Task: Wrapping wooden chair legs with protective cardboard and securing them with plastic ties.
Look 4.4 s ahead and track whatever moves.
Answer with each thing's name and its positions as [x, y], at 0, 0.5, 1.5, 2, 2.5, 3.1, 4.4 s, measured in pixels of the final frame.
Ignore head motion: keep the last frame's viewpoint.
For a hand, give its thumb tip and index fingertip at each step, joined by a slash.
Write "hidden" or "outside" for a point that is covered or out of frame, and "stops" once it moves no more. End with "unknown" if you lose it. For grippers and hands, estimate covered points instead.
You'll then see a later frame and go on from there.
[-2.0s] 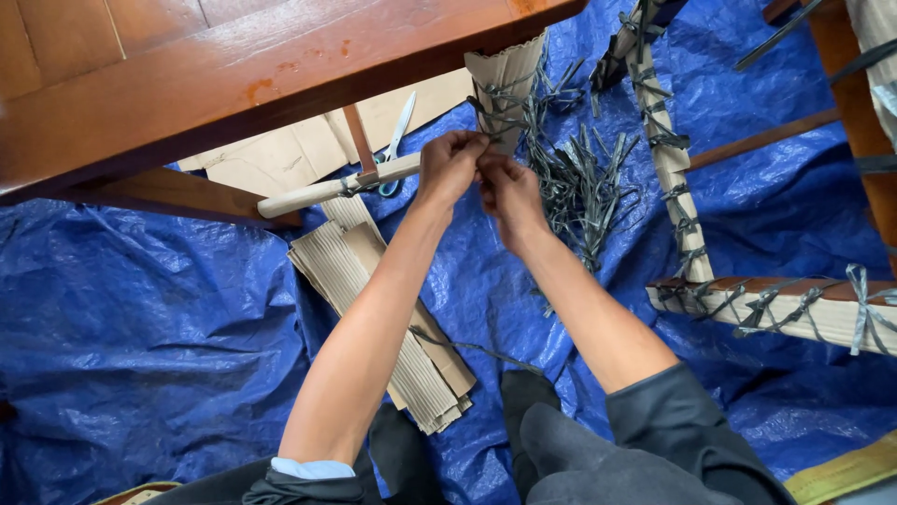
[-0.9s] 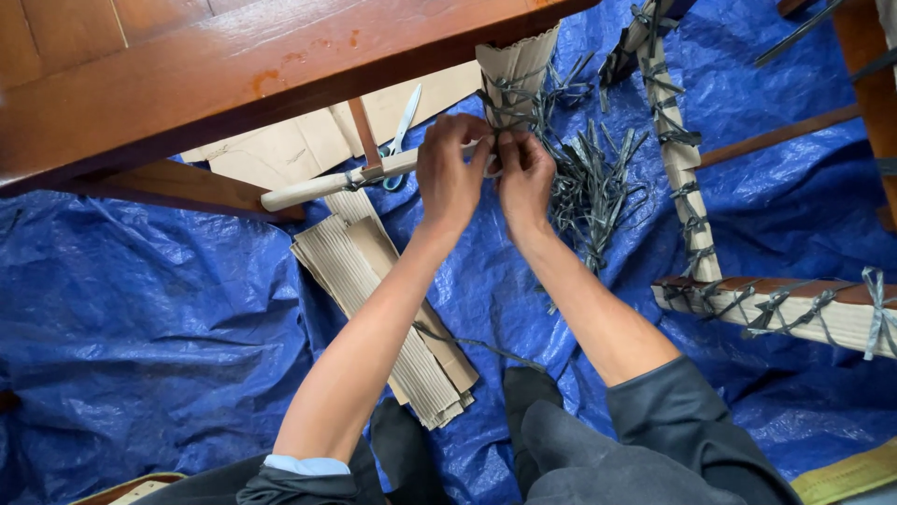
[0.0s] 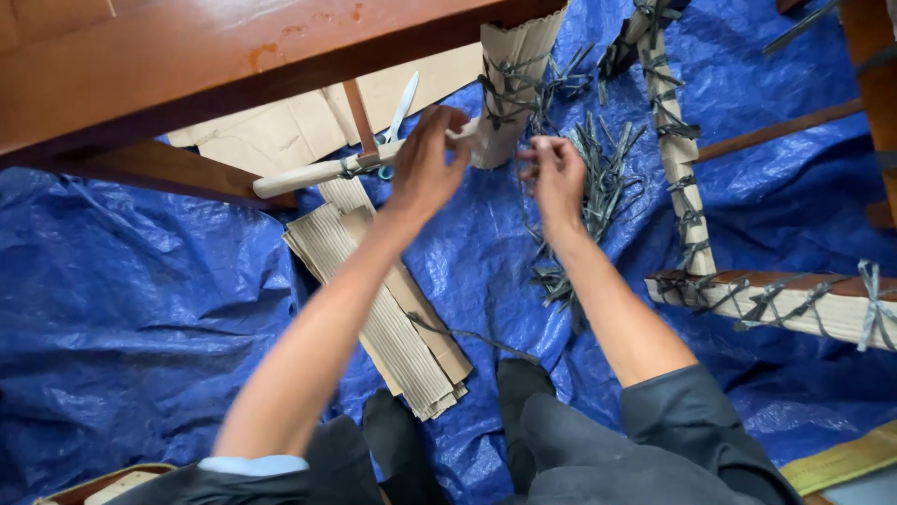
stack of corrugated cardboard strips: [381, 311] [381, 311] [381, 311] [381, 311] [395, 311] [413, 295] [413, 295]
dark plastic tie strip: [474, 335] [474, 335] [447, 317] [497, 305] [436, 301] [605, 149] [548, 104]
left hand: [467, 141]/[460, 124] [385, 308]/[385, 296] [413, 352]/[423, 332] [378, 318]/[324, 303] [391, 318]/[356, 294] [348, 262]/[346, 237] [491, 100]/[493, 95]
right hand: [543, 140]/[534, 144] [531, 240]/[533, 241] [465, 342]/[463, 328] [487, 283]/[479, 290] [433, 302]/[422, 302] [608, 151]/[590, 163] [544, 91]/[544, 82]

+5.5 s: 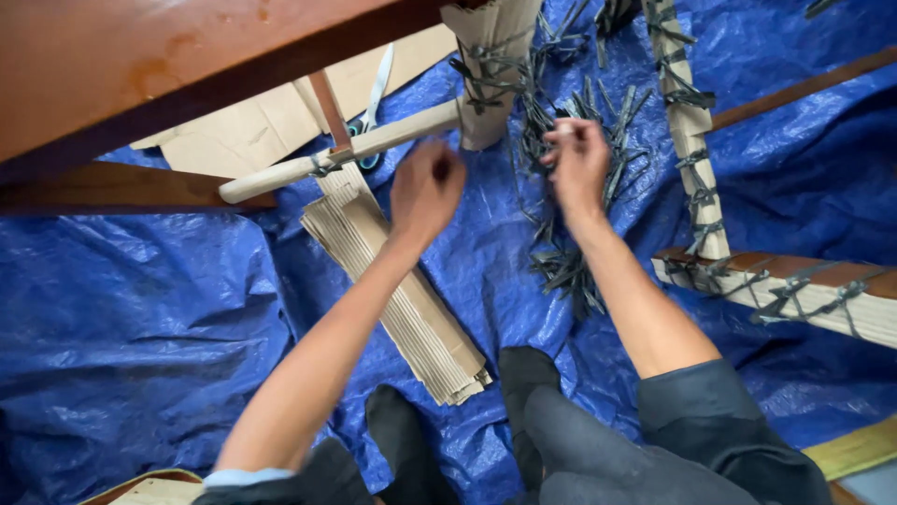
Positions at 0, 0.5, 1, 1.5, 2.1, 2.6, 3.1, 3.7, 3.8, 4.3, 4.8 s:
dark plastic tie strip: [498, 143] [468, 271] [469, 283] stops
dark plastic tie strip: hidden [559, 178] [532, 146] [526, 69] [496, 65] [492, 103] [485, 143] [483, 146] [481, 146] stops
left hand: [456, 163]/[450, 165] [425, 318]/[416, 312] [461, 227]/[460, 213] [453, 75]/[461, 27] [455, 70]/[442, 78] [457, 133]/[463, 134] [485, 138]/[497, 144] [481, 153]/[487, 151] [480, 156]/[485, 155] [485, 169]/[493, 164] [484, 167]/[482, 164]
right hand: [562, 126]/[555, 128] [558, 172]/[562, 175] [522, 158]/[526, 161] [506, 59]/[507, 44] [525, 61]/[529, 61] [525, 130]/[527, 136] [494, 176]/[494, 167] [503, 151]/[499, 143] [500, 151]/[489, 141] [494, 143]/[488, 135] [490, 161]/[472, 140]

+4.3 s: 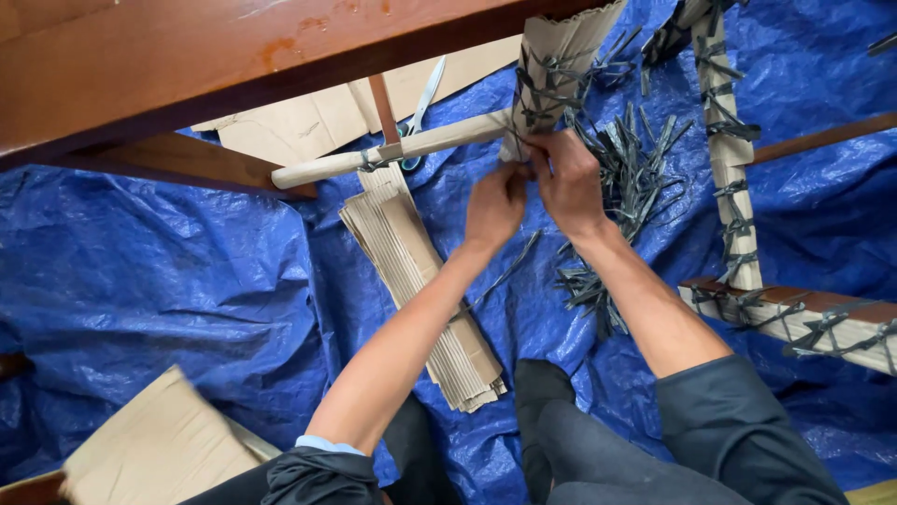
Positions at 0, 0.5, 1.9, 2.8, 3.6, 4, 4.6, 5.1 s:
dark plastic tie strip: [521, 146] [520, 143] [525, 132] [532, 124] [533, 129] [526, 139] [522, 146] [523, 147]
left hand: [520, 173]/[528, 170] [524, 169]/[521, 167] [524, 137]/[524, 143] [492, 110]/[499, 117] [516, 126]/[513, 124] [521, 127]/[520, 132] [520, 135]/[527, 136] [520, 134]/[524, 137]
right hand: [535, 148]/[531, 139] [529, 165]/[516, 142] [534, 150]/[539, 150] [558, 144]/[565, 137] [546, 141]/[546, 144] [528, 158]/[524, 161] [517, 162]/[515, 170] [516, 163]/[513, 162]

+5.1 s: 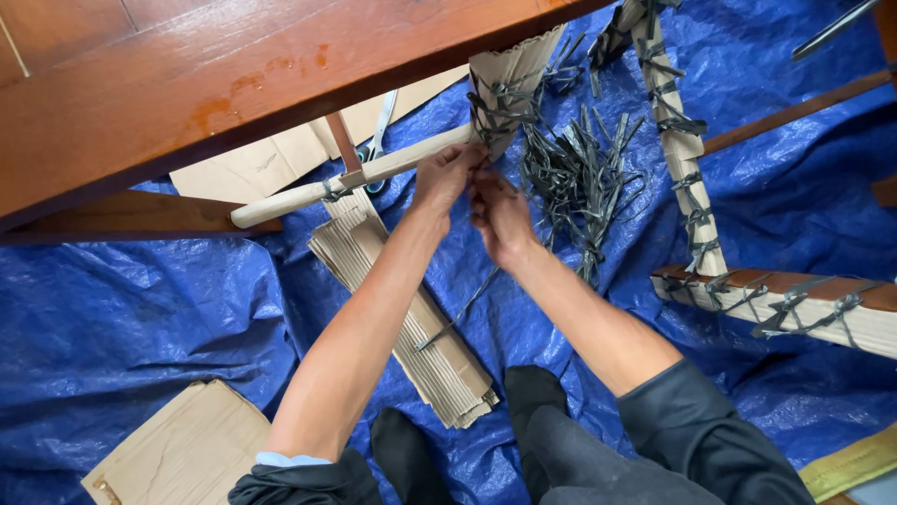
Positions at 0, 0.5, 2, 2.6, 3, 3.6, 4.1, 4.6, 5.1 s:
dark plastic tie strip: [471, 300] [471, 300] [471, 300] [471, 300] [471, 300] [471, 300] [492, 284] [471, 255] [461, 218]
dark plastic tie strip: [485, 163] [490, 159] [487, 147] [491, 142] [492, 132] stops
left hand: [481, 151]/[485, 153] [476, 149]/[482, 155] [478, 153]/[473, 147] [484, 157]/[480, 152] [472, 147]/[469, 144] [450, 222]/[446, 207] [494, 288]/[484, 282] [472, 250]/[468, 255] [472, 248]/[462, 233]
right hand: [480, 180]/[477, 179] [494, 166]/[489, 164] [490, 158]/[485, 157] [493, 155]/[489, 154] [502, 161]/[495, 159] [588, 205]/[586, 198] [566, 260]/[567, 251] [602, 242]/[603, 236] [571, 241]/[601, 218]

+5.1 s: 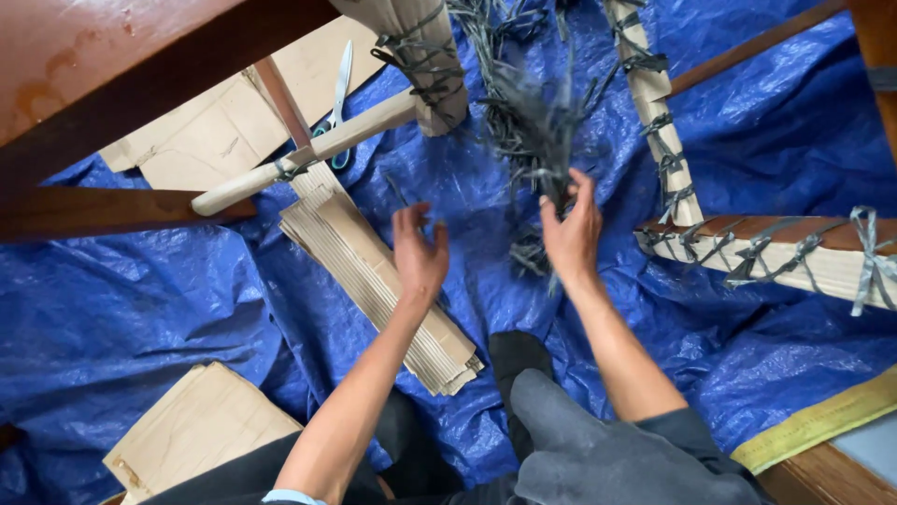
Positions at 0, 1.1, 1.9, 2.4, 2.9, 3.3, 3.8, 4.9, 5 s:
bundle of dark plastic ties: [547, 157] [485, 177] [501, 182] [495, 190] [556, 171] [541, 161] stops
dark plastic tie strip: hidden hidden [469, 172] [444, 172] [309, 142] [410, 182] [539, 101] [461, 115] [458, 112]
left hand: [434, 224]/[421, 209] [484, 190]/[481, 186] [471, 179]/[467, 163] [442, 164]/[438, 162] [292, 131]/[297, 145] [374, 158]/[368, 163] [404, 168]/[397, 157] [435, 138]/[422, 123] [437, 137]/[421, 125]
right hand: [540, 204]/[569, 176] [498, 231]/[517, 200] [508, 228]/[520, 200] [513, 229]/[517, 201] [567, 206]/[577, 191] [508, 213]/[532, 166] [526, 123]/[516, 133] [469, 98]/[470, 93] [467, 96]/[468, 91]

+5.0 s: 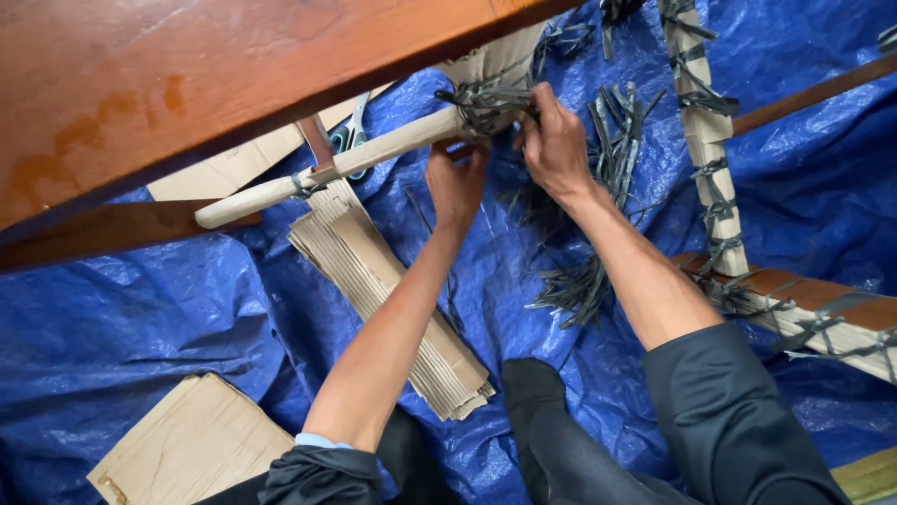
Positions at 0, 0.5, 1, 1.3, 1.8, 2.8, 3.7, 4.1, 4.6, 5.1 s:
dark plastic tie strip: [510, 126] [509, 128] [496, 125] [494, 137] [494, 143] [494, 159] [465, 171] stops
left hand: [481, 148]/[465, 133] [486, 145]/[467, 143] [451, 122]/[441, 108] [449, 122]/[447, 113] [459, 130]/[457, 113] [434, 162]/[439, 165] [439, 179]/[441, 184] [457, 195]/[454, 197] [471, 198]/[468, 199] [474, 191]/[469, 192]
right hand: [525, 112]/[529, 107] [524, 106]/[522, 100] [513, 107]/[521, 86] [519, 110]/[513, 92] [521, 128]/[502, 103] [513, 175]/[498, 152] [495, 185]/[483, 173] [482, 165]/[476, 151] [481, 173]/[468, 153] [483, 182]/[463, 156]

